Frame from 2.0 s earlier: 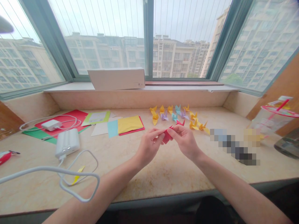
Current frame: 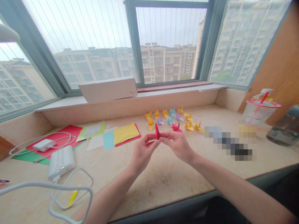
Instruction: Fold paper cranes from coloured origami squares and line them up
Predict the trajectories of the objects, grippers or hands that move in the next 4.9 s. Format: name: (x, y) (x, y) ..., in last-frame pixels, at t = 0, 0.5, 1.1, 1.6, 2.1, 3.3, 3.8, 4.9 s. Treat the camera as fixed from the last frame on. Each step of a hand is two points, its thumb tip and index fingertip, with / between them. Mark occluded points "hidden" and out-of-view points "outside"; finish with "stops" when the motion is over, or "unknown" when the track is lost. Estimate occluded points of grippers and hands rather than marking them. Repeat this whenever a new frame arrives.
left hand: (160, 140)/(159, 137) (158, 139)/(159, 137) (158, 139)/(156, 135) (157, 137)/(152, 131) (158, 138)/(155, 135) (160, 139)/(157, 140) (158, 139)/(158, 137) (161, 141)/(160, 138)
right hand: (159, 138)/(156, 135) (161, 138)/(158, 137) (162, 138)/(162, 134) (160, 138)/(161, 132) (160, 139)/(159, 132) (161, 141)/(160, 141) (161, 139)/(163, 129) (161, 138)/(161, 131)

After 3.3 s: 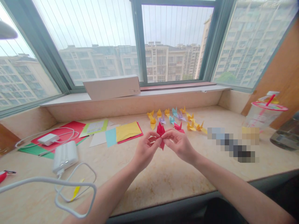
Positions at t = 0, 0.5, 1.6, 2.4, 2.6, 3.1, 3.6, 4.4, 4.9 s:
red origami crane: (161, 133) (161, 133) (161, 134) (161, 137) (162, 137) (162, 136) (163, 136) (161, 133) (161, 139)
left hand: (163, 138)/(160, 139) (161, 138)/(161, 136) (164, 139)/(163, 137) (157, 137)/(162, 131) (159, 139)/(162, 133) (162, 141)/(161, 134) (162, 141)/(161, 138) (162, 138)/(157, 131) (162, 138)/(161, 137)
right hand: (164, 140)/(162, 139) (164, 137)/(166, 128) (164, 137)/(164, 130) (167, 138)/(163, 136) (167, 138)/(164, 136) (169, 137)/(163, 134) (168, 139)/(163, 135) (165, 139)/(165, 132) (162, 138)/(161, 135)

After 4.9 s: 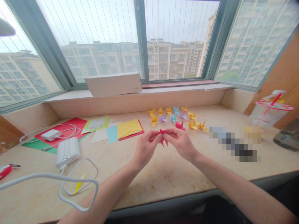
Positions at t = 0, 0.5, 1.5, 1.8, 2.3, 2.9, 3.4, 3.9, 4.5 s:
red origami crane: (163, 136) (162, 139) (166, 130) (165, 130) (163, 132) (165, 132) (164, 135) (164, 134) (164, 129)
left hand: (163, 135)/(163, 135) (163, 135)/(162, 137) (166, 138)/(166, 140) (162, 133)/(161, 136) (162, 135)/(162, 135) (159, 135)/(162, 133) (160, 136)/(163, 136) (162, 139)/(166, 133) (158, 132)/(158, 129)
right hand: (163, 135)/(162, 133) (162, 137)/(161, 135) (169, 129)/(170, 126) (167, 131)/(168, 126) (165, 133)/(164, 132) (166, 135)/(163, 132) (164, 137)/(159, 134) (165, 133)/(160, 132) (169, 127)/(170, 128)

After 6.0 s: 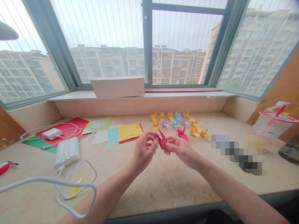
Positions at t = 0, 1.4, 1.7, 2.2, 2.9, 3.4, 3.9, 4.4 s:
red origami crane: (163, 141) (166, 141) (167, 139) (168, 138) (166, 137) stops
right hand: (164, 145)/(163, 145) (167, 143)/(165, 142) (168, 142)/(166, 141) (168, 141)/(169, 140) (168, 141)/(168, 139) stops

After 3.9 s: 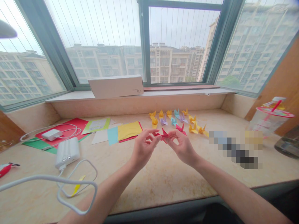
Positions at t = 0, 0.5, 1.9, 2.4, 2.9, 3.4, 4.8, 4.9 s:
red origami crane: (164, 136) (163, 136) (161, 134) (162, 135) (162, 136) (163, 136) (170, 139) (171, 139)
left hand: (161, 136)/(159, 132) (158, 132)/(157, 136) (164, 138)/(160, 140) (165, 139)/(161, 135) (163, 137)/(159, 135) (166, 140)/(163, 133) (168, 144)/(167, 147) (169, 145)/(167, 147)
right hand: (165, 138)/(165, 137) (165, 138)/(165, 138) (162, 140)/(163, 137) (165, 138)/(162, 138) (168, 136)/(164, 139) (168, 137)/(167, 134) (170, 131)/(168, 136) (171, 130)/(169, 135)

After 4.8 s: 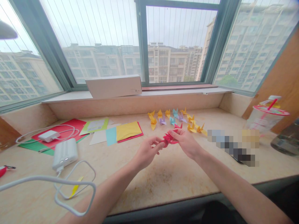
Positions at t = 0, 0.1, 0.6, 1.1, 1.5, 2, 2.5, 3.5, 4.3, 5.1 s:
red origami crane: (169, 139) (170, 138) (171, 138) (159, 128) (163, 135) (160, 145) (167, 131) (168, 132) (168, 135) (168, 130)
left hand: (166, 144)/(166, 146) (167, 144)/(166, 147) (168, 144)/(167, 148) (160, 134)/(159, 138) (163, 138)/(161, 140) (159, 141)/(161, 141) (155, 138)/(156, 142) (155, 138)/(157, 142) (154, 138)/(155, 141) (131, 138)/(131, 140)
right hand: (169, 131)/(166, 136) (170, 130)/(168, 134) (172, 129)/(172, 125) (170, 129)/(170, 127) (167, 134)/(165, 134) (164, 140)/(162, 139) (171, 127)/(169, 127) (172, 126)/(171, 128) (168, 131)/(166, 133) (165, 142)/(162, 144)

